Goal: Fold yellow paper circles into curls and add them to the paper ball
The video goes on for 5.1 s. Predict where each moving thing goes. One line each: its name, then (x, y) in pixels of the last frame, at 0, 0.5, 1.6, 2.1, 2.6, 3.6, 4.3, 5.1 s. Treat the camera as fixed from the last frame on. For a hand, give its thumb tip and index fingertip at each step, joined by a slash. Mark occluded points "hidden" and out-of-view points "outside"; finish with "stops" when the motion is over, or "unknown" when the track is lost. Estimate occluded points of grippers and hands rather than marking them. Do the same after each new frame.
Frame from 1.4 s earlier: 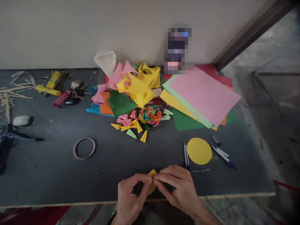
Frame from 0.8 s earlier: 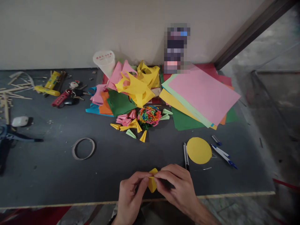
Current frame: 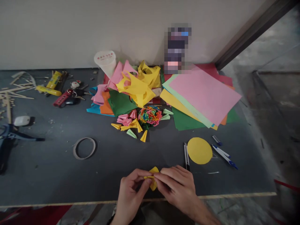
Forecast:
small folded yellow paper: (153, 178) (153, 177) (152, 175) (151, 177) (150, 173) (149, 173) (149, 172) (152, 181)
left hand: (151, 178)/(152, 178) (150, 178)/(151, 179) (147, 175)/(149, 177) (146, 173)/(146, 177) (146, 176)/(145, 174) (145, 179)/(137, 163) (148, 175)/(151, 171) (149, 177)/(152, 179)
right hand: (158, 176)/(154, 176) (158, 175)/(155, 178) (161, 177)/(152, 174) (164, 185)/(152, 179) (175, 171)/(164, 168) (160, 176)/(156, 179) (158, 177)/(153, 176) (160, 178)/(152, 174)

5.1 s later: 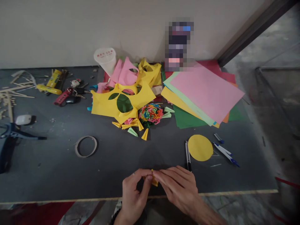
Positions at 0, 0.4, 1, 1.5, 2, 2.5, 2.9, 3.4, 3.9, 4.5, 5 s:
small folded yellow paper: (154, 179) (152, 173) (151, 177) (151, 177) (151, 182) (151, 184) (151, 176) (149, 172) (152, 176) (151, 173) (150, 172)
left hand: (150, 175)/(154, 177) (149, 176)/(154, 178) (152, 176)/(155, 180) (152, 177)/(155, 181) (152, 175)/(154, 181) (151, 176)/(153, 184) (150, 176)/(154, 179) (150, 175)/(153, 177) (152, 173)/(155, 173) (150, 176)/(155, 177) (151, 176)/(155, 178)
right hand: (162, 176)/(153, 172) (160, 176)/(153, 171) (162, 173)/(155, 175) (161, 175)/(156, 177) (162, 181)/(154, 176) (164, 189)/(155, 182) (161, 177)/(155, 176) (160, 173)/(156, 174) (161, 173)/(156, 174) (161, 173)/(156, 177) (159, 174)/(158, 176)

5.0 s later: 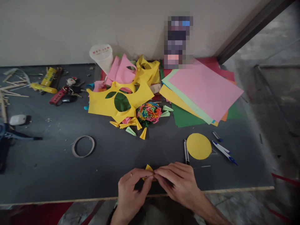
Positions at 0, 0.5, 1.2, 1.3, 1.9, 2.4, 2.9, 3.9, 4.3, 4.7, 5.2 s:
small folded yellow paper: (149, 172) (150, 171) (150, 171) (150, 171) (152, 170) (150, 171) (151, 173) (151, 168) (152, 169) (153, 166) (150, 169)
left hand: (149, 175)/(153, 177) (151, 176)/(155, 177) (149, 173)/(151, 168) (150, 173)/(152, 171) (151, 176)/(153, 176) (153, 176)/(152, 170) (154, 178)/(153, 174) (150, 172)/(151, 168) (148, 169)/(149, 166) (148, 170)/(151, 169) (146, 169)/(148, 169)
right hand: (158, 174)/(156, 175) (157, 173)/(157, 177) (156, 172)/(156, 175) (157, 171)/(157, 174) (156, 173)/(154, 174) (156, 173)/(155, 174) (157, 173)/(155, 176) (159, 172)/(155, 171) (159, 170)/(156, 172) (158, 171)/(155, 171) (163, 175)/(153, 168)

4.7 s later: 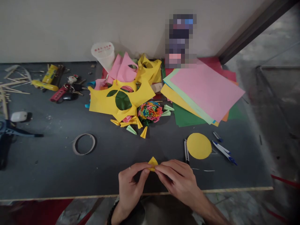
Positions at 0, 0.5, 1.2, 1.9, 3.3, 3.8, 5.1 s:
small folded yellow paper: (153, 164) (150, 168) (151, 173) (152, 170) (153, 174) (150, 170) (151, 172)
left hand: (148, 168)/(151, 167) (146, 168)/(148, 168) (146, 168)/(149, 170) (147, 171)/(149, 170) (150, 172)/(152, 173) (145, 167)/(147, 168) (153, 176)/(152, 174)
right hand: (158, 170)/(155, 170) (163, 174)/(153, 167) (161, 191)/(153, 174) (161, 190)/(154, 173) (165, 177)/(156, 171) (169, 181)/(157, 170) (157, 176)/(154, 169)

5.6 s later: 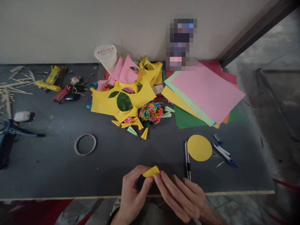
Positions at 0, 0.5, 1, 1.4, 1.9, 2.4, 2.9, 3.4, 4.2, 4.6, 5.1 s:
small folded yellow paper: (152, 173) (155, 178) (153, 177) (153, 175) (151, 176) (152, 175) (150, 178) (152, 174) (148, 176) stops
left hand: (150, 177)/(154, 172) (155, 178)/(158, 182) (153, 178)/(157, 180) (151, 179)/(157, 179) (151, 177)/(155, 180) (149, 175)/(155, 176) (149, 173)/(153, 176) (150, 177)/(154, 180) (151, 177)/(153, 181) (149, 175)/(154, 177) (149, 175)/(153, 178)
right hand: (161, 190)/(154, 179) (165, 177)/(155, 172) (161, 176)/(156, 176) (162, 177)/(154, 174) (162, 175)/(155, 172) (160, 176)/(153, 173) (161, 188)/(152, 177) (158, 181)/(155, 178) (160, 177)/(155, 175) (158, 173)/(155, 176) (158, 173)/(156, 178)

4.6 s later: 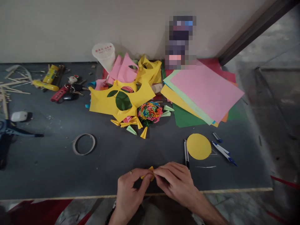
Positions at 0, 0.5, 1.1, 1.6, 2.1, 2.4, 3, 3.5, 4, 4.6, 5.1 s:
small folded yellow paper: (149, 174) (149, 173) (150, 171) (149, 171) (150, 172) (148, 173) (149, 171) (149, 171) (150, 170) stops

